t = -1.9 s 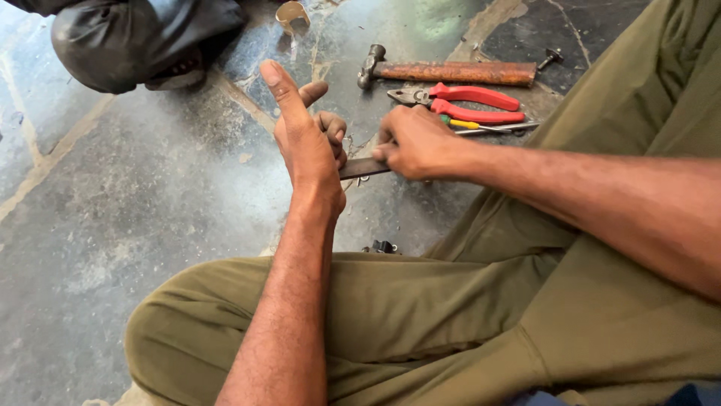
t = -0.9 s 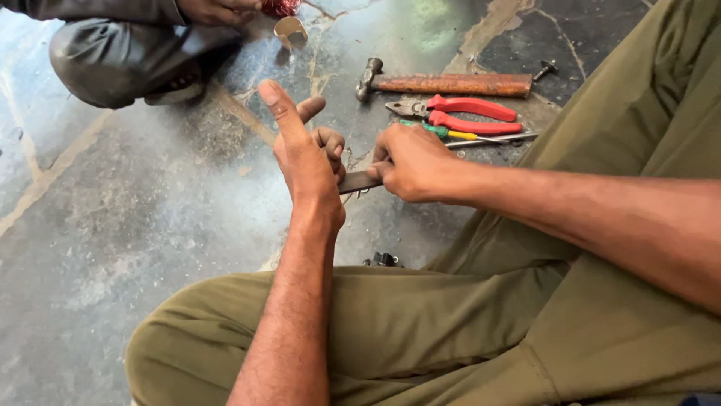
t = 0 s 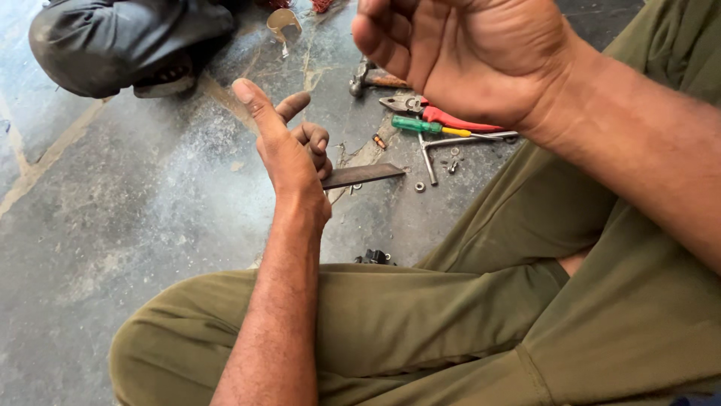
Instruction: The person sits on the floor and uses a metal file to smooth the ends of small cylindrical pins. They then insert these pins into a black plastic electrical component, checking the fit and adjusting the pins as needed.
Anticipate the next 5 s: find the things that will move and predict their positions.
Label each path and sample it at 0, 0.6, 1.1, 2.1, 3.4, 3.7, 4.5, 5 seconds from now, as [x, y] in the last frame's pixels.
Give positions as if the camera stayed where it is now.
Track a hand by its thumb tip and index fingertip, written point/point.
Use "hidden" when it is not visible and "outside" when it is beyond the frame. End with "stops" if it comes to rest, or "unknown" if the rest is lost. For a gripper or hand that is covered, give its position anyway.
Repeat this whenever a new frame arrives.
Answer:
left hand: [239, 87]/[310, 99] [252, 80]/[318, 96] [245, 77]/[313, 93] [245, 81]/[313, 98] [252, 76]/[314, 95] stops
right hand: outside/[398, 2] [359, 164]/[361, 160] [358, 161]/[362, 155] [371, 164]/[372, 158] [371, 162]/[381, 161] [363, 161]/[370, 159] [377, 169]/[378, 164] [369, 167]/[374, 161]

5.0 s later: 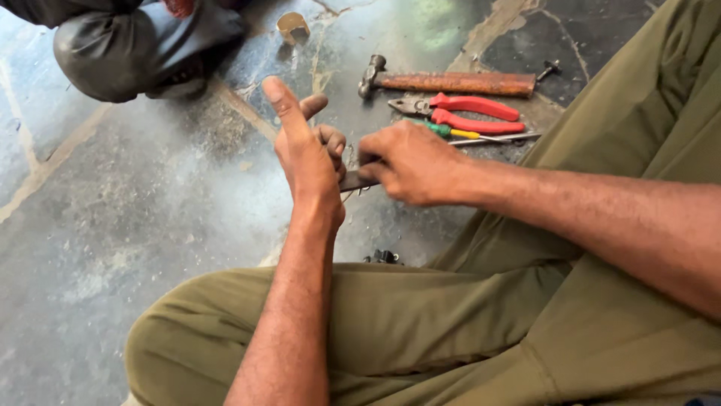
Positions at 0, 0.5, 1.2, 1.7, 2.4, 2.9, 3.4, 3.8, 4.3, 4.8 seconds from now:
flat metal file: [351, 182] [355, 184] [355, 185] [351, 187] [341, 185] [360, 194] [355, 205] stops
copper cylindrical pin: hidden hidden hidden hidden hidden [399, 74] [377, 55] [372, 87] [375, 89] [368, 93]
left hand: [270, 88]/[329, 102] [269, 93]/[328, 104] [268, 95]/[329, 105] [268, 91]/[327, 105] [268, 99]/[316, 122] [322, 140]/[310, 177] [347, 118]/[345, 129] [364, 97]/[359, 83] [377, 100]/[364, 75] [375, 101]/[362, 84]
right hand: [378, 173]/[382, 167] [372, 169]/[378, 164] [382, 168]/[389, 166] [370, 170]/[379, 166] [368, 170]/[372, 170] [406, 59]/[406, 72] [395, 52]/[381, 50] [387, 72]/[372, 84] [383, 76]/[379, 88] [372, 85]/[373, 106]

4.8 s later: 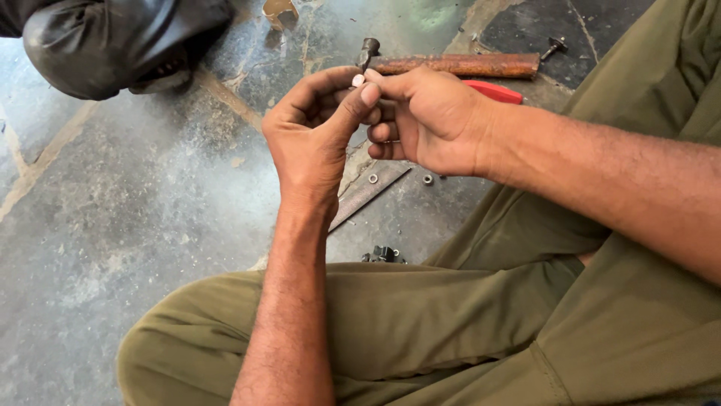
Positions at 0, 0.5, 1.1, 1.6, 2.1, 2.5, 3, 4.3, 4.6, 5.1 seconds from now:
flat metal file: [355, 201] [355, 201] [355, 201] [355, 201] [355, 201] [355, 201] [355, 201] [365, 162] [373, 149] [370, 158]
copper cylindrical pin: [362, 81] [334, 73] [336, 65] [339, 61] [338, 66] [330, 60] [341, 72] [387, 36] [376, 64] [370, 57]
left hand: [370, 90]/[355, 72] [318, 78]/[310, 64] [325, 80]/[337, 70] [325, 79]/[330, 65] [331, 79]/[325, 64] [319, 75]/[319, 61] [333, 81]/[331, 69] [350, 188]/[337, 182] [361, 166]/[356, 182] [348, 157]/[346, 179]
right hand: [367, 73]/[368, 95] [376, 50]/[369, 73] [352, 64]/[350, 49] [363, 52]/[363, 41] [355, 76]/[353, 85] [353, 61]/[355, 60] [358, 66]/[356, 81] [397, 41]/[396, 50] [381, 67]/[379, 70] [381, 56]/[376, 72]

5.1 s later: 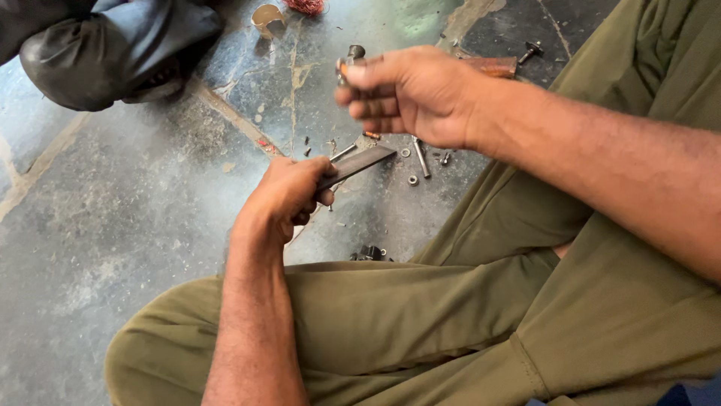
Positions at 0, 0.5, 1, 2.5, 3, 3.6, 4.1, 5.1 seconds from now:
flat metal file: [349, 167] [341, 168] [337, 170] [340, 165] [344, 164] [330, 170] [334, 170] [339, 167]
copper cylindrical pin: [342, 71] [358, 160] hidden [332, 93] [324, 53] hidden hidden hidden
left hand: [329, 166]/[328, 187] [326, 161]/[329, 184] [327, 163]/[330, 183] [321, 159]/[322, 177] [321, 160]/[323, 177] [322, 159]/[329, 170] [321, 162]/[330, 174] [321, 159]/[325, 175]
right hand: [353, 71]/[349, 85] [362, 158]/[364, 159] [354, 161]/[360, 161] [335, 90]/[335, 99] [338, 65]/[339, 79] [356, 159]/[365, 155] [361, 161]/[369, 156] [365, 158]/[374, 154]

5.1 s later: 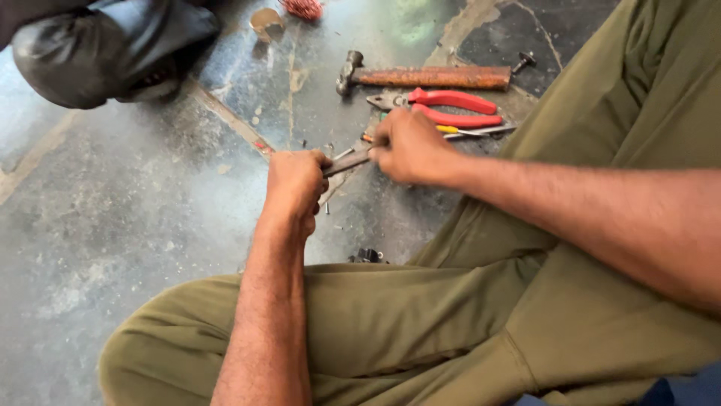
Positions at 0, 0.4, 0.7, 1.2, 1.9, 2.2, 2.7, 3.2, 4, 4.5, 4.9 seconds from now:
copper cylindrical pin: hidden hidden hidden hidden hidden [357, 157] [359, 154] [361, 151] [351, 158] [343, 168] hidden
right hand: [368, 157]/[377, 154] [365, 154]/[372, 150] [377, 148]/[378, 145] [374, 180]/[375, 175] [361, 158]/[366, 155] [366, 156]/[369, 153] [371, 157]/[379, 157] [366, 155]/[372, 152] [361, 159]/[364, 153] [350, 168]/[357, 165] [357, 30]/[359, 41]

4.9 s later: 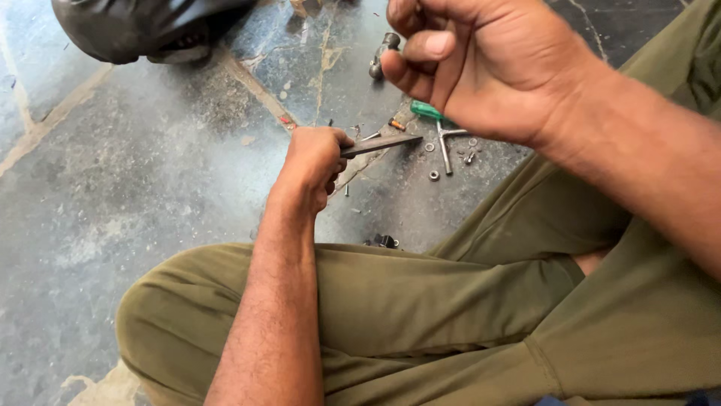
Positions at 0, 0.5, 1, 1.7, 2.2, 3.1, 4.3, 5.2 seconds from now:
copper cylindrical pin: hidden hidden hidden hidden [371, 26] [381, 137] [402, 137] [382, 144]
right hand: outside/[418, 9] outside outside/[466, 13] [391, 30]/[394, 31] [399, 24]/[401, 22] [388, 138]/[384, 133] [406, 146]/[408, 140] [391, 147]/[391, 139]

